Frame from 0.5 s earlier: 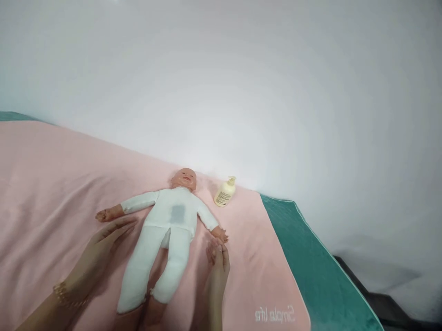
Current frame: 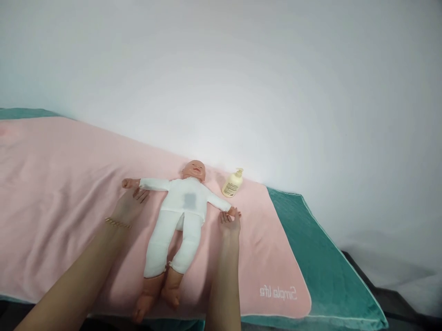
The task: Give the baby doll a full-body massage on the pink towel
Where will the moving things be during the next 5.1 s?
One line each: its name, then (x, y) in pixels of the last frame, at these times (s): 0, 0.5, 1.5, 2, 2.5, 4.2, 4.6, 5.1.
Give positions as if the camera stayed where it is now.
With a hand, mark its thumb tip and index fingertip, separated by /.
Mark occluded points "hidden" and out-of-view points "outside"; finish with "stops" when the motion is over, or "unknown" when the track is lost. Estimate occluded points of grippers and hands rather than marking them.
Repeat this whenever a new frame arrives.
right hand: (236, 208)/(228, 209) (236, 200)/(239, 197) (219, 199)/(225, 193) (236, 207)/(238, 205) (208, 202)/(212, 194) (227, 201)/(233, 197) (198, 206)/(197, 198) (198, 205)/(198, 197)

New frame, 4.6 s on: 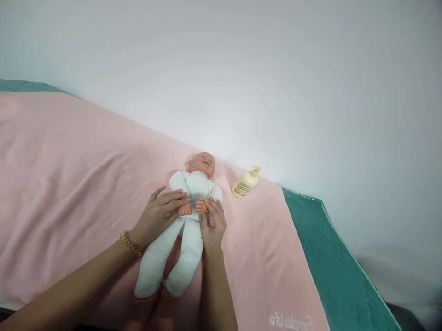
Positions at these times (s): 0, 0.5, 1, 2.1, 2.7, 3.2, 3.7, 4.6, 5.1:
left hand: (179, 207)/(190, 201) (180, 206)/(188, 200) (128, 178)/(131, 174) (180, 206)/(189, 200) (165, 189)/(165, 181) (122, 176)/(135, 181) (163, 187)/(162, 178) (167, 190)/(166, 182) unknown
right hand: (204, 210)/(204, 200) (204, 209)/(205, 200) (248, 212)/(250, 208) (202, 211)/(200, 202) (220, 207)/(228, 199) (248, 213)/(250, 208) (234, 207)/(244, 201) (226, 209)/(235, 203) (244, 216)/(248, 212)

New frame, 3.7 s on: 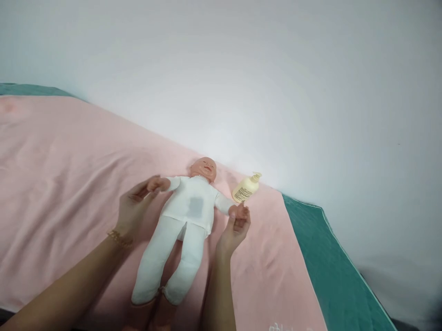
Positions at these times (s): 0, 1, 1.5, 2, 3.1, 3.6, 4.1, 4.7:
right hand: (234, 213)/(245, 207) (227, 214)/(235, 208) (244, 221)/(248, 218) (244, 223)/(245, 218) (207, 216)/(207, 205) unknown

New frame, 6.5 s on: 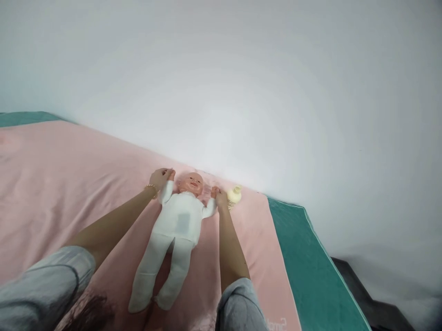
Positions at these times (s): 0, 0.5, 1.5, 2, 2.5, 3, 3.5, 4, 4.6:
right hand: (215, 184)/(217, 183) (212, 184)/(214, 183) (205, 252)/(210, 241) (223, 197)/(221, 193) unknown

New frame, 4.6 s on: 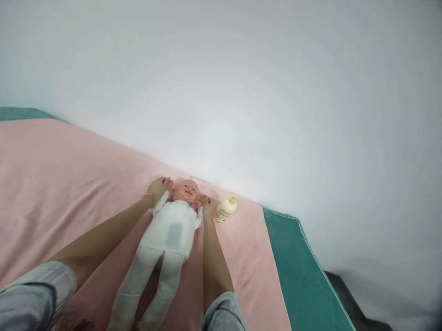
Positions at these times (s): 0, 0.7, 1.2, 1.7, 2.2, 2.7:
left hand: (172, 178)/(169, 187) (162, 186)/(159, 184) unknown
right hand: (206, 190)/(208, 188) (210, 205)/(213, 200) (191, 264)/(199, 248) (204, 240)/(209, 227) (205, 197)/(206, 195) (203, 200)/(209, 196)

